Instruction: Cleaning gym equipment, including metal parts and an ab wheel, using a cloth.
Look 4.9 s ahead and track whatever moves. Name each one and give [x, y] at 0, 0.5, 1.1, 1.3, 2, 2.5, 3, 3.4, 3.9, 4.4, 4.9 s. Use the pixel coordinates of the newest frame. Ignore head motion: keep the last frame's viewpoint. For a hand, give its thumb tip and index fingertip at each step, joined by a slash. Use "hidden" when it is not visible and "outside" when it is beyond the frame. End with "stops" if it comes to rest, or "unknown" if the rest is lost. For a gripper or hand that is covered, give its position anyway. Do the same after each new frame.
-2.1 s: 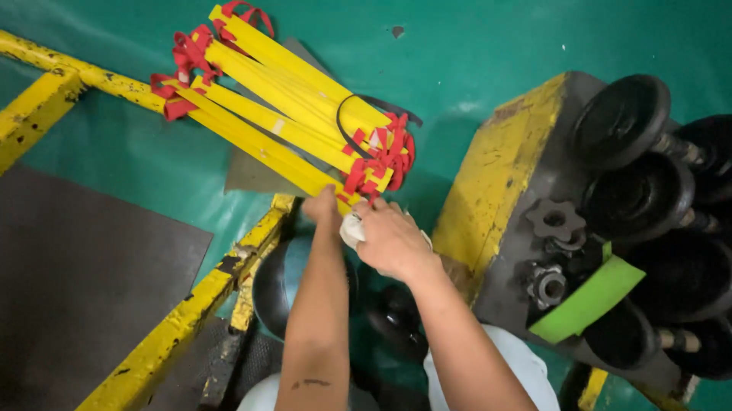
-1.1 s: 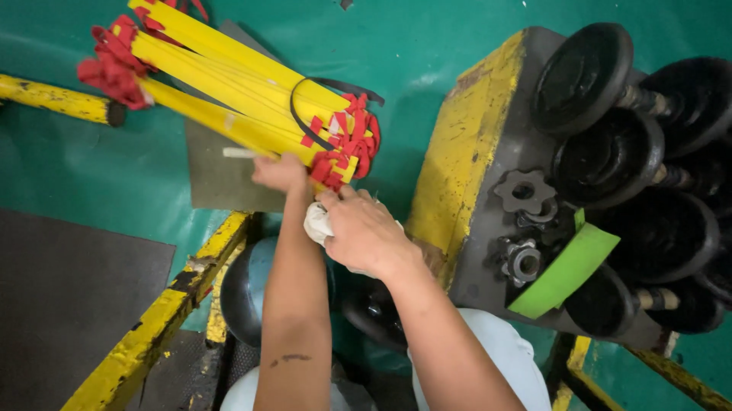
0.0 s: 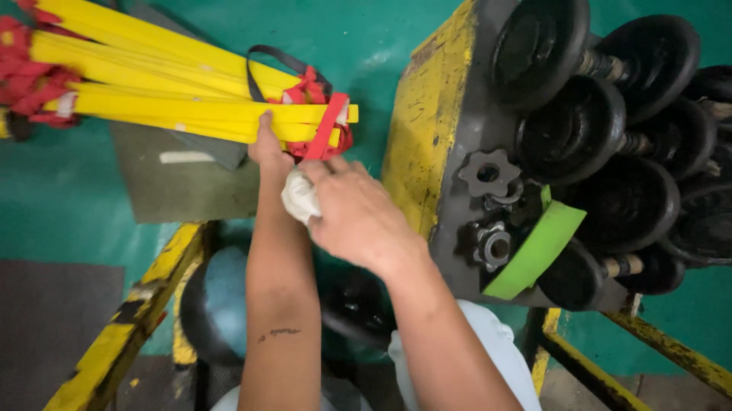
yellow agility ladder with red straps: [177, 91] [102, 186] outside hidden outside outside hidden hidden hidden hidden hidden
white cloth: [301, 196] [498, 313] hidden hidden hidden outside hidden hidden hidden hidden hidden
gray fabric bag with black strap: [206, 120] outside hidden hidden hidden hidden hidden hidden hidden hidden hidden
left hand: [268, 113]/[267, 122] [93, 228]/[155, 194] outside outside outside outside unknown
right hand: [317, 221]/[305, 171] [488, 265]/[504, 222] outside unknown

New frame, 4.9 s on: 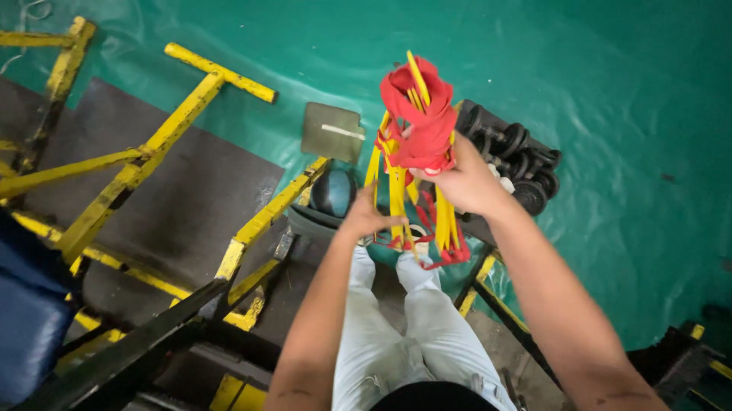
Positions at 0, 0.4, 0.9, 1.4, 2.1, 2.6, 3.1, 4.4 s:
yellow agility ladder with red straps: [423, 166] [424, 162] [395, 151] [363, 153] [421, 163] [435, 157] [476, 174] [446, 182]
left hand: [402, 219]/[376, 181] [438, 171]/[430, 149] [407, 144]/[396, 128] [355, 132]/[362, 123] [425, 216]/[387, 187] [411, 129]/[425, 131] [410, 135]/[420, 131] [379, 189]/[421, 160]
right hand: [411, 169]/[411, 138] [410, 164]/[424, 106] [379, 154]/[413, 116] [373, 188]/[368, 135] [411, 165]/[418, 113] [424, 150]/[441, 106] [427, 177]/[436, 117] [385, 181]/[418, 133]

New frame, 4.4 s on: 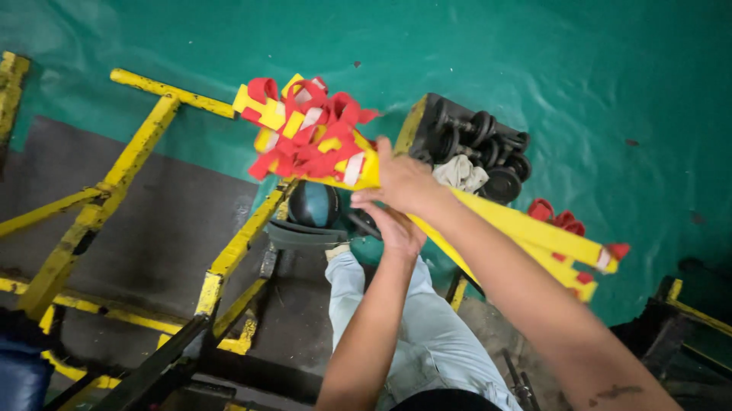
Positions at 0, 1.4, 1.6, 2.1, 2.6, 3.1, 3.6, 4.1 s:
yellow agility ladder with red straps: [417, 188] [275, 173] [268, 176] [269, 158] [303, 135] [425, 163] [409, 180] [410, 169]
left hand: [351, 203]/[390, 166] [327, 173]/[302, 148] [318, 176]/[299, 143] [334, 165]/[309, 135] [362, 156]/[347, 150] [383, 238]/[364, 196] [371, 235]/[351, 217] [361, 202]/[357, 200]
right hand: [354, 198]/[381, 143] [479, 165]/[451, 158] [475, 170]/[450, 160] [462, 162]/[430, 158] [411, 179]/[432, 134] [438, 134]/[430, 127] [414, 163]/[417, 145] [424, 147]/[419, 146]

